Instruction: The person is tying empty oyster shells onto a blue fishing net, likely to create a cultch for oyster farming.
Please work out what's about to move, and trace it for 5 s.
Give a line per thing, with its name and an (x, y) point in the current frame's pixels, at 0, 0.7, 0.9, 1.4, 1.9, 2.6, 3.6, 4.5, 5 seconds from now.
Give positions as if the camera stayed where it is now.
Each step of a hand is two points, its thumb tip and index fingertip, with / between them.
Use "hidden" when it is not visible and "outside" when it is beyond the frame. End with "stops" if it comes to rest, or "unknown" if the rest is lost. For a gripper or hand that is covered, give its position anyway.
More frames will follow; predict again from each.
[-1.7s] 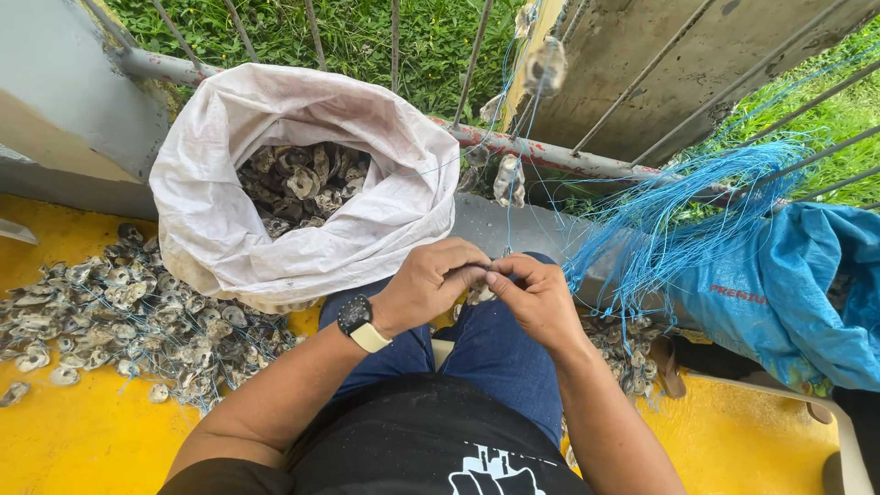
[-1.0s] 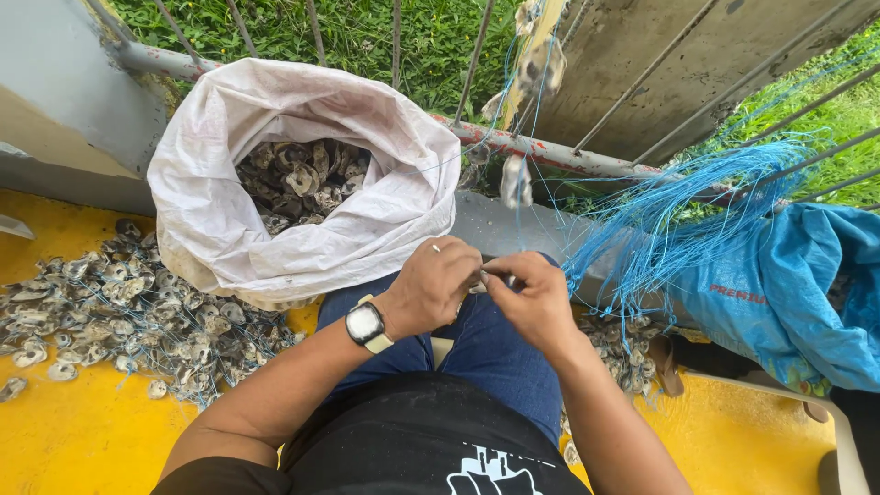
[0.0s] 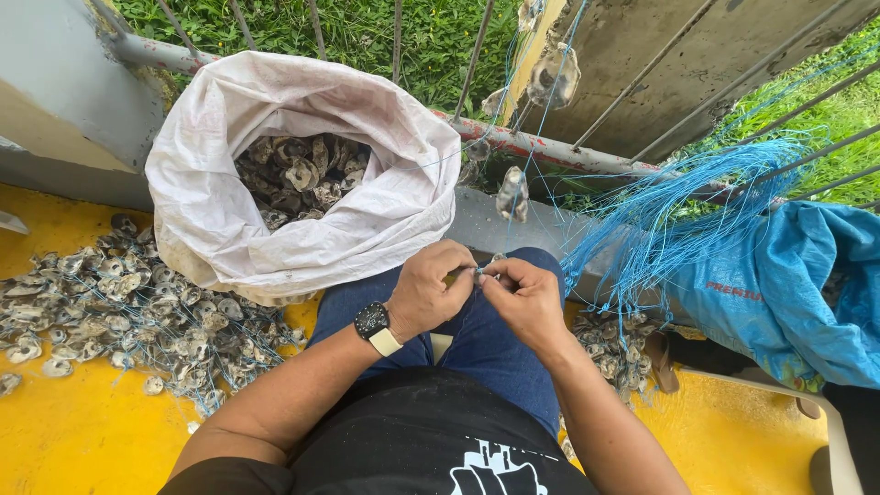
blue string of oyster shells: (513, 195) (534, 207) (520, 194) (531, 178) (508, 195) (525, 187) (543, 191) (547, 199) (490, 157)
oyster shell: (487, 274) (489, 265) (495, 275) (481, 290) (482, 310) (484, 292) (489, 296) (471, 328) (467, 279)
left hand: (468, 272)/(470, 270) (469, 281)/(466, 273) (476, 286)/(482, 274) (475, 276)/(481, 265) (478, 293)/(488, 279) (486, 278)/(488, 271) (480, 278)/(475, 277) (477, 310)/(471, 312) (468, 286)/(465, 276)
right hand: (482, 282)/(481, 278) (500, 273)/(502, 276) (495, 276)/(488, 271) (488, 278)/(488, 267) (494, 294)/(488, 284) (497, 286)/(499, 285) (497, 286)/(501, 274) (492, 292)/(492, 285) (490, 297)/(495, 281)

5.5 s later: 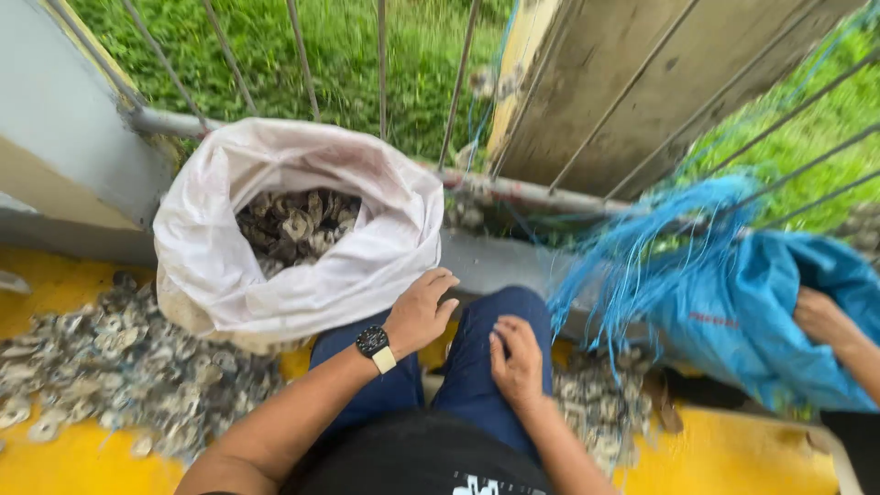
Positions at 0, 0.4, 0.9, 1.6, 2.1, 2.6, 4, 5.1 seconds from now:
blue string: hidden hidden outside outside (526, 65) (442, 337) (470, 241) (550, 212)
left hand: (452, 307)/(453, 285) (500, 131)/(505, 105) outside outside (509, 100)/(506, 102) (403, 350)/(407, 345) (269, 239)/(270, 237) (414, 289)/(430, 291)
right hand: (494, 336)/(497, 327) (500, 334)/(503, 327) (503, 329)/(504, 324) (497, 328)/(498, 325) (504, 325)/(507, 319) (466, 344)/(462, 330) (456, 321)/(455, 315) (457, 321)/(457, 317)

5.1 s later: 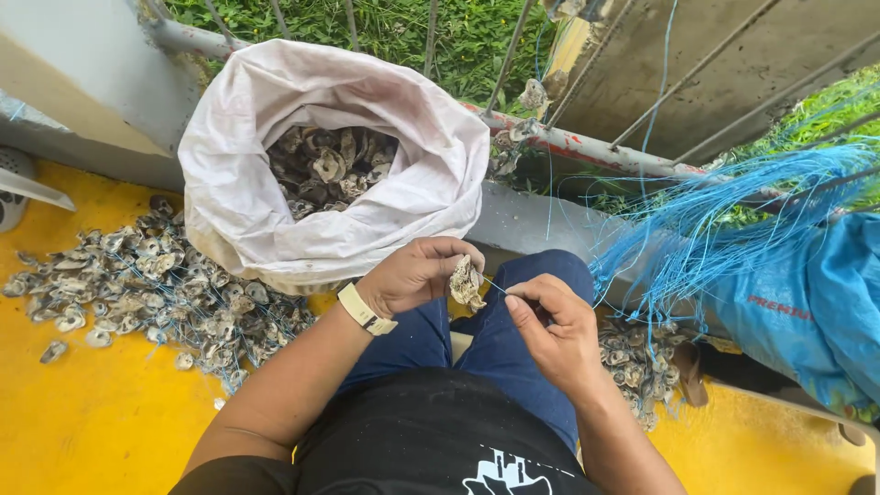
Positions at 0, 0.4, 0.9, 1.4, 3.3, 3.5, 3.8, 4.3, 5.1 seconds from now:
blue string: (643, 186) (651, 194) (627, 202) (622, 178) (559, 170) (558, 160) (576, 157) outside (582, 139)
oyster shell: (466, 282) (475, 286) (505, 298) (514, 281) outside outside outside outside outside
left hand: (461, 258)/(478, 262) (468, 265)/(486, 264) (496, 289)/(503, 267) (520, 301)/(519, 262) outside outside outside outside outside
right hand: (508, 301)/(508, 296) (516, 307)/(514, 302) (523, 295)/(520, 268) (523, 285)/(518, 279) unknown

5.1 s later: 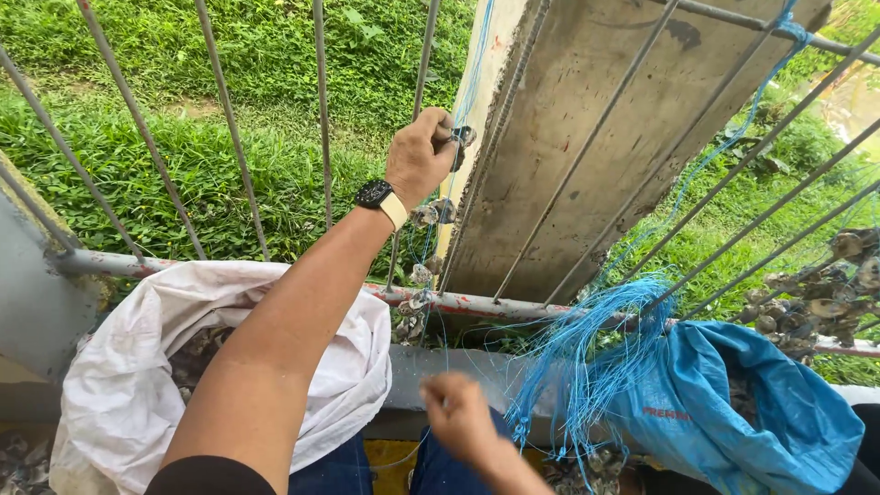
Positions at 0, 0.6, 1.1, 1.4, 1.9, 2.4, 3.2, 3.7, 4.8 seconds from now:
blue string: (443, 316) (435, 320) (432, 327) (438, 373) (449, 335) (431, 353) (458, 342) (450, 355) (438, 349)
oyster shell: (452, 144) (472, 162) (463, 152) hidden hidden hidden hidden hidden hidden
oyster shell: hidden hidden hidden hidden hidden hidden hidden (355, 403) (409, 443)
left hand: (451, 141)/(447, 127) (453, 150)/(462, 137) (453, 133)/(451, 132) (414, 194)/(402, 166) (210, 375)/(211, 376) (232, 376)/(233, 357) (226, 368)/(212, 369) (348, 400)/(360, 383) (410, 440)/(412, 427)
right hand: (427, 393)/(426, 387) (424, 417)/(428, 422) (418, 445)/(424, 446) (464, 460)/(472, 450) (432, 465)/(435, 451) (416, 477)/(413, 465) (418, 472)/(414, 457) (421, 452)/(419, 444) (430, 443)/(418, 431)

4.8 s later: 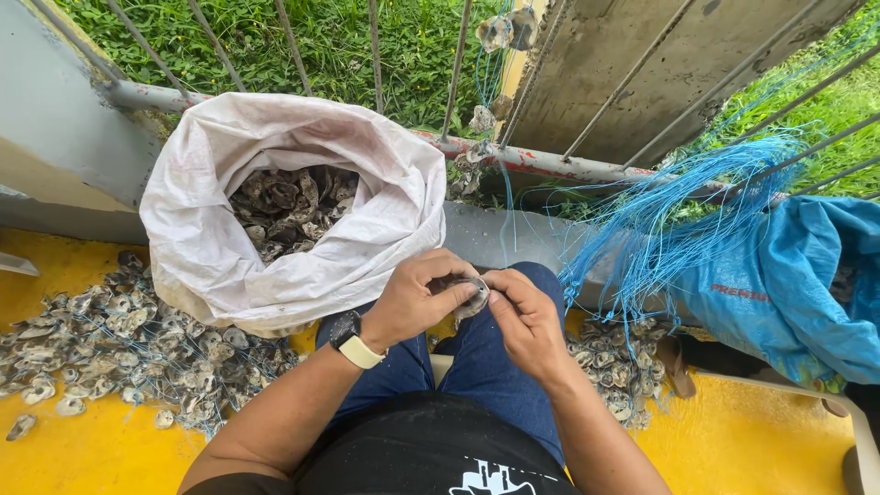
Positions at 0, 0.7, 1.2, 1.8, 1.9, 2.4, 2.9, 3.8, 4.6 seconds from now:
blue string: (509, 199) (495, 256) (513, 213) (512, 206) (511, 206) (516, 196) outside (514, 200) (507, 199)
oyster shell: (469, 294) (487, 230) (528, 122) (536, 88) (537, 87) (533, 74) (549, 96) (535, 76) (533, 67)
left hand: (471, 292)/(473, 279) (487, 242)/(496, 230) (523, 115)/(536, 99) (534, 86)/(546, 65) (534, 84)/(545, 65) (532, 56)/(541, 44) (551, 71)/(547, 31) (533, 59)/(532, 43) (536, 39)/(532, 37)
right hand: (491, 297)/(479, 283) (535, 321)/(525, 317) (495, 355)/(493, 352) (482, 374)/(483, 373) (481, 372)/(481, 373) (500, 352)/(504, 348) (582, 22)/(571, 23) (511, 296)/(510, 289) (495, 314)/(497, 310)

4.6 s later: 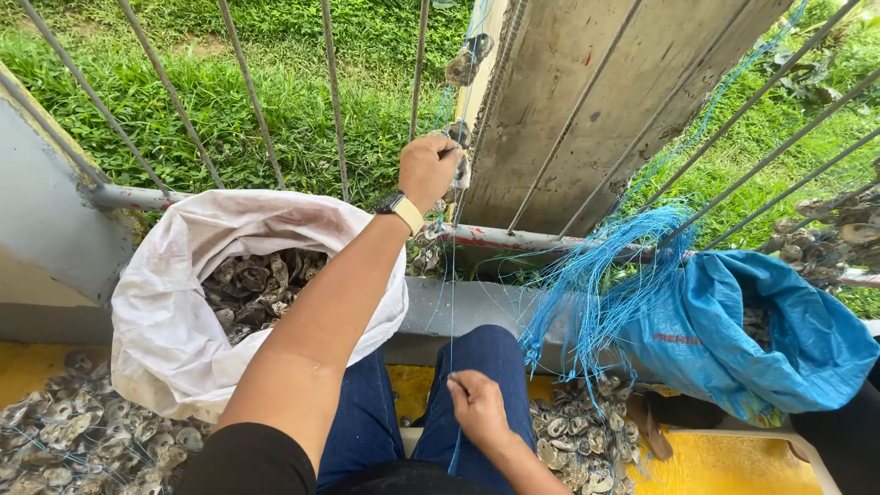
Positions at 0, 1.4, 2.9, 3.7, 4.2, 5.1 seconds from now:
blue string: (454, 275) (439, 268) (446, 274) (447, 263) (446, 263) (432, 279)
oyster shell: (461, 170) (437, 150) stops
oyster shell: hidden hidden hidden hidden (236, 273) (360, 319)
left hand: (459, 151)/(457, 150) (251, 281)/(254, 278) (231, 282)/(226, 275) (228, 283)/(226, 266) (236, 285)/(225, 272) (350, 312)/(360, 299)
right hand: (454, 381)/(455, 377) (441, 368)/(438, 358) (450, 368)/(450, 360) (446, 366)/(446, 359) (447, 365)/(446, 359) (432, 353)/(429, 344)

